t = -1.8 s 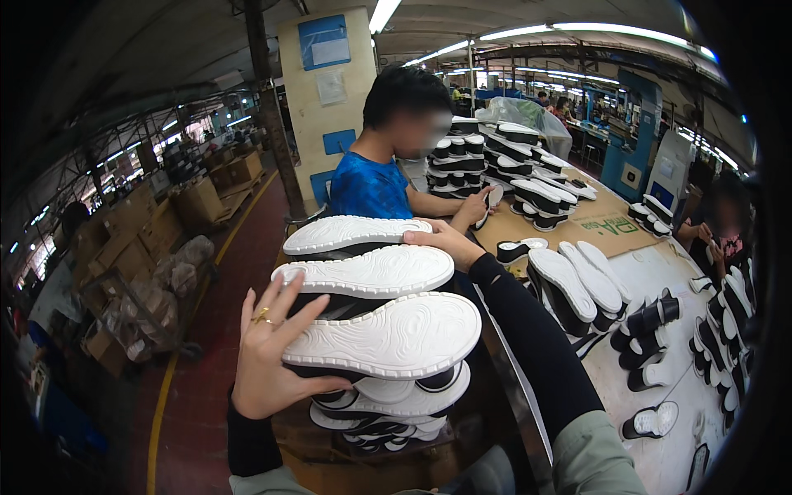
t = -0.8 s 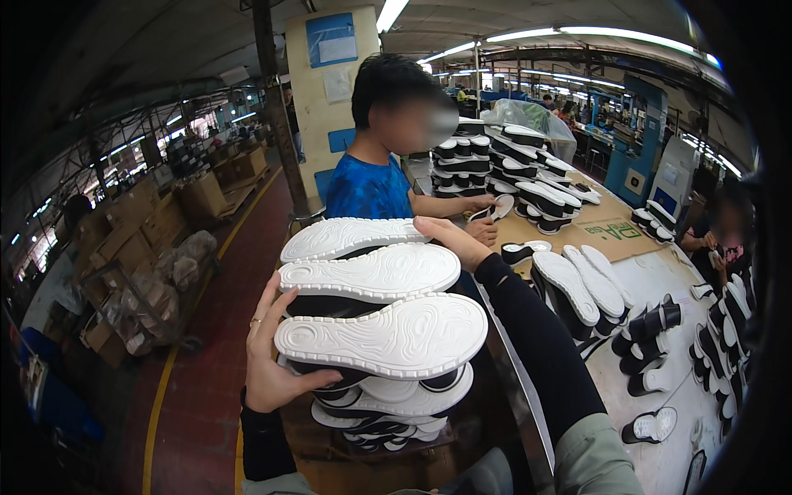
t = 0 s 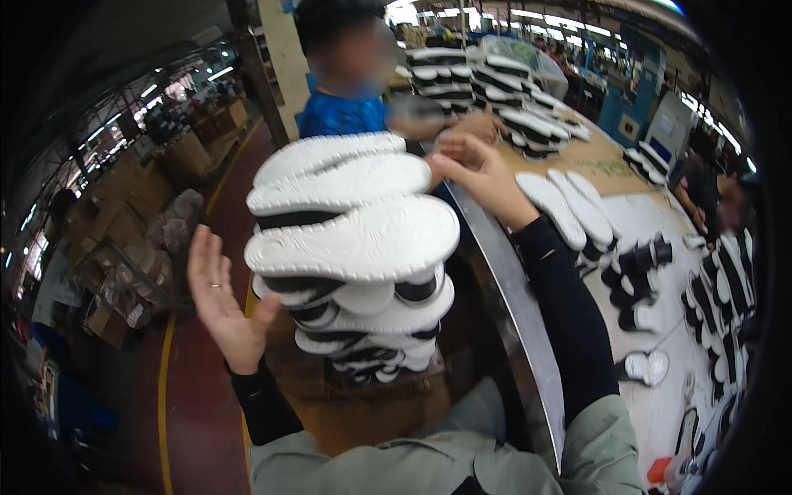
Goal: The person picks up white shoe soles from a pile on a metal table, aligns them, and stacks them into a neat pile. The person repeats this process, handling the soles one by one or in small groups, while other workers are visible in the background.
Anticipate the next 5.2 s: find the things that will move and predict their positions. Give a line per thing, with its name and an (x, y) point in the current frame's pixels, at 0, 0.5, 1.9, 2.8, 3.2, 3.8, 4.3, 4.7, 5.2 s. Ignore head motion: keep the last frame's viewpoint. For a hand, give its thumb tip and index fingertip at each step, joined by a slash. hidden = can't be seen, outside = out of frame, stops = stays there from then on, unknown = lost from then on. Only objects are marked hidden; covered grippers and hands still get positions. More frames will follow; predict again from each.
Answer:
black-and-white wedge sole: (643, 368) (643, 368) (643, 368) (646, 366) (658, 362) (664, 364) (653, 356) (661, 349) (576, 356)
black-and-white wedge sole: (642, 319) (642, 319) (642, 319) (642, 319) (642, 319) (645, 315) (623, 344) (589, 362) (586, 373)
left hand: (278, 299)/(199, 236) (461, 434)/(468, 377) (569, 400)/(575, 387) (611, 385)/(626, 363) (642, 376)/(637, 370) (634, 319)/(634, 317) (598, 345)/(595, 354) (558, 323)/(559, 346) (551, 329)/(554, 338)
right hand: (438, 162)/(438, 145) (613, 355)/(623, 313) (646, 436)/(661, 427) (648, 383)/(650, 384) (656, 377)/(651, 366) (660, 385)/(659, 373) (650, 377)/(653, 361) (640, 391)/(661, 357) (606, 372)/(606, 340)

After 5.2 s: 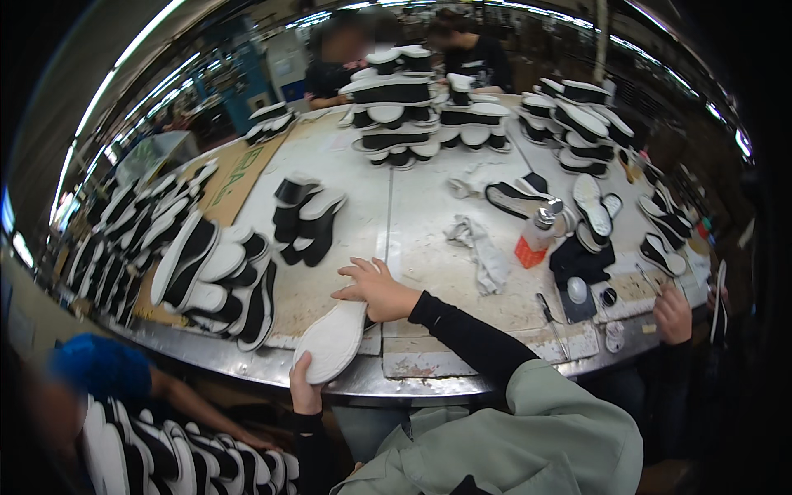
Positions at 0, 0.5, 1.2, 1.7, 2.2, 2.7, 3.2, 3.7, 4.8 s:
white cloth rag: (478, 252) (468, 232) (459, 238) (463, 238) (436, 184) (466, 188) stops
black-and-white wedge sole: (333, 339) (345, 295) (346, 295) (345, 295) (342, 298) (345, 297) (343, 304) (362, 301) (349, 304)
black-and-white wedge sole: (363, 327) (384, 280) (375, 286) (376, 284) (380, 280) (384, 278) (382, 282) stops
left hand: (298, 351)/(316, 342) (305, 319)/(307, 314) (284, 331)/(294, 312) (286, 331)/(294, 315) (293, 329)/(300, 316) (295, 331)/(300, 319) (352, 344)/(305, 313) (324, 358)/(275, 333) (358, 350)/(322, 326)
right hand: (374, 303)/(340, 294) (464, 258)/(461, 234) (476, 244)/(472, 230) (487, 246)/(492, 226) (439, 195)/(438, 190) (409, 230)/(414, 218) (407, 249)/(410, 241) (387, 263)/(388, 235) (374, 277)/(377, 250)

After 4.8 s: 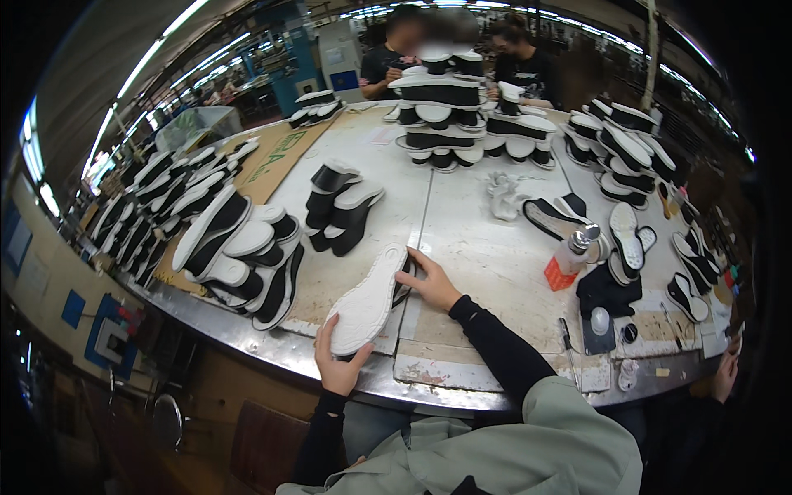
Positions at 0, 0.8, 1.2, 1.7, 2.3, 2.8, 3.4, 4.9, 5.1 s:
black-and-white wedge sole: (369, 301) (379, 332) (390, 368) (262, 427) (267, 433) (262, 435) (255, 438) stops
black-and-white wedge sole: (402, 286) (365, 305) (361, 355) (259, 431) (262, 434) hidden hidden hidden hidden
black-and-white wedge sole: (334, 177) (334, 177) (334, 177) (334, 177) (334, 177) (334, 177) (334, 177) (345, 150) (417, 198)
black-and-white wedge sole: (322, 199) (322, 199) (322, 199) (322, 199) (322, 199) (322, 199) (322, 199) (326, 165) (347, 184)
left hand: (370, 348)/(338, 318) (384, 372)/(345, 345) (389, 395)/(355, 363) (286, 428)/(277, 427) (281, 438)/(282, 444) (189, 343)/(158, 359) (210, 321)/(187, 312) (339, 181)/(346, 155) (361, 209)/(373, 190)
right hand: (398, 276)/(405, 250) (399, 282)/(395, 266) (381, 320)/(370, 302) (394, 293)/(387, 284) (388, 305)/(382, 291) (383, 301)/(376, 288) (378, 312)/(373, 295) (389, 279)/(386, 267) (450, 226)/(433, 228)

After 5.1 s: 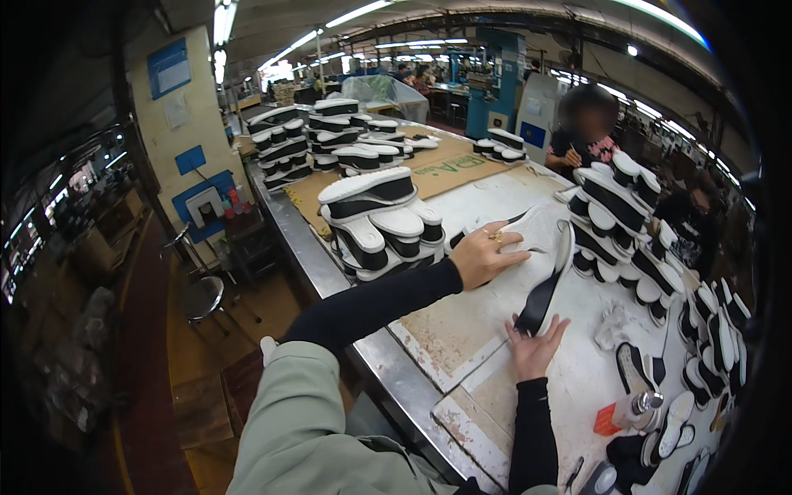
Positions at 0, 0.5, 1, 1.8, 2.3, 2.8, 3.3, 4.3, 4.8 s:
black-and-white wedge sole: (547, 282) (566, 321) (559, 279) (425, 352) (371, 349) (227, 368) (319, 406) (368, 381) (345, 407)
black-and-white wedge sole: (507, 235) (442, 339) (422, 352) (425, 381) (407, 377) (254, 375) (334, 439) (345, 445) (350, 448)
left hand: (505, 262)/(525, 254) (396, 332)/(413, 334) (373, 328)/(392, 346) (374, 331)/(389, 335) (323, 352)/(332, 342) (207, 388)/(207, 383) (289, 384)/(298, 361) (379, 408)/(363, 381) (338, 437)/(335, 407)
right hand: (558, 322)/(542, 315) (572, 331)/(543, 325) (537, 323)/(546, 308) (458, 374)/(464, 342) (476, 348)/(472, 333) (466, 346)/(462, 335) (347, 416)/(330, 376) (372, 388)/(369, 376) (356, 360)/(352, 334)

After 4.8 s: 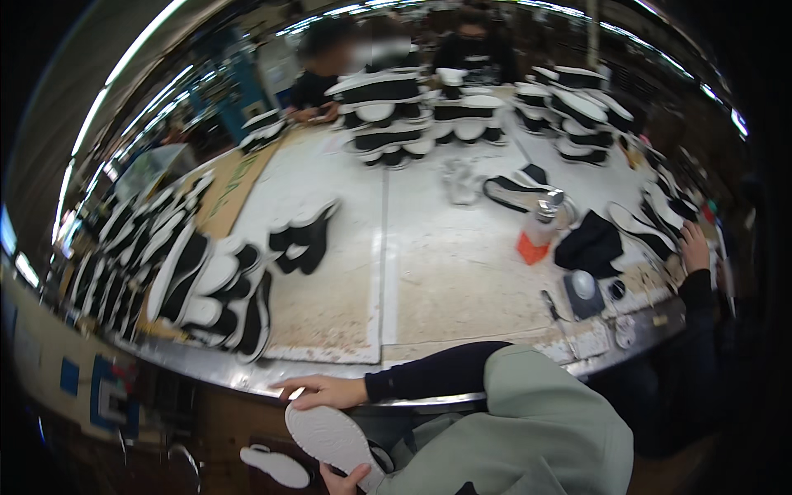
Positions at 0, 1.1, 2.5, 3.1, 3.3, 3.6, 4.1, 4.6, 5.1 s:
black-and-white wedge sole: (334, 443) hidden outside (282, 484) (281, 481) (282, 480) (281, 486) hidden hidden
black-and-white wedge sole: (379, 462) hidden outside (317, 483) (318, 482) (323, 486) (316, 489) hidden hidden
left hand: (362, 464)/(334, 446) (344, 415)/(338, 406) outside (277, 484)/(286, 494) (276, 480)/(285, 491) (276, 480)/(285, 488) (268, 483)/outside (188, 315)/(142, 314) (185, 298)/(143, 298)
right hand: (296, 407)/(274, 390) (288, 407)/(283, 401) (324, 372)/(322, 369) (332, 363)/(329, 358) (332, 363)/(329, 358) (331, 368)/(327, 362) (324, 347)/(319, 340) (331, 327)/(331, 320) (325, 334)/(326, 326)

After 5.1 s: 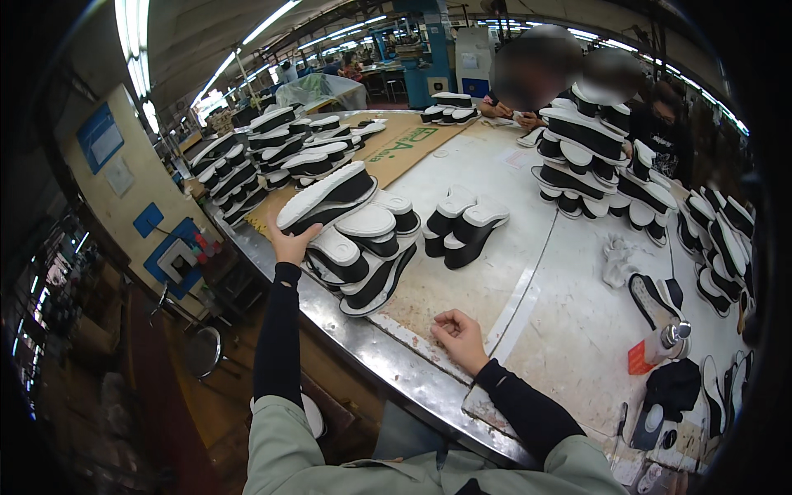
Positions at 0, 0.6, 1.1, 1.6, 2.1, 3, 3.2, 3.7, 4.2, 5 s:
black-and-white wedge sole: (475, 233) (482, 226) (498, 247) (516, 216) (401, 348) (351, 418) (339, 436) (256, 450) (277, 440) (263, 438)
black-and-white wedge sole: (463, 254) (473, 243) (482, 255) (440, 334) (438, 365) (386, 367) (350, 370) (261, 431) hidden hidden
left hand: (317, 226)/(273, 203) (482, 250)/(458, 222) (503, 288)/(495, 251) (385, 327)/(414, 333) (343, 346)/(379, 344) (344, 442)/(347, 408) (358, 453)/(353, 415) (267, 455)/(259, 450) (271, 450)/(267, 451) (461, 277)/(434, 241)
right hand: (431, 330)/(435, 323) (504, 280)/(506, 280) (509, 261)/(532, 256) (528, 271)/(529, 232) (456, 352)/(435, 322) (402, 385)/(386, 335) (354, 393)/(341, 350) (426, 306)/(427, 288) (449, 306)/(450, 291) (493, 284)/(497, 280)

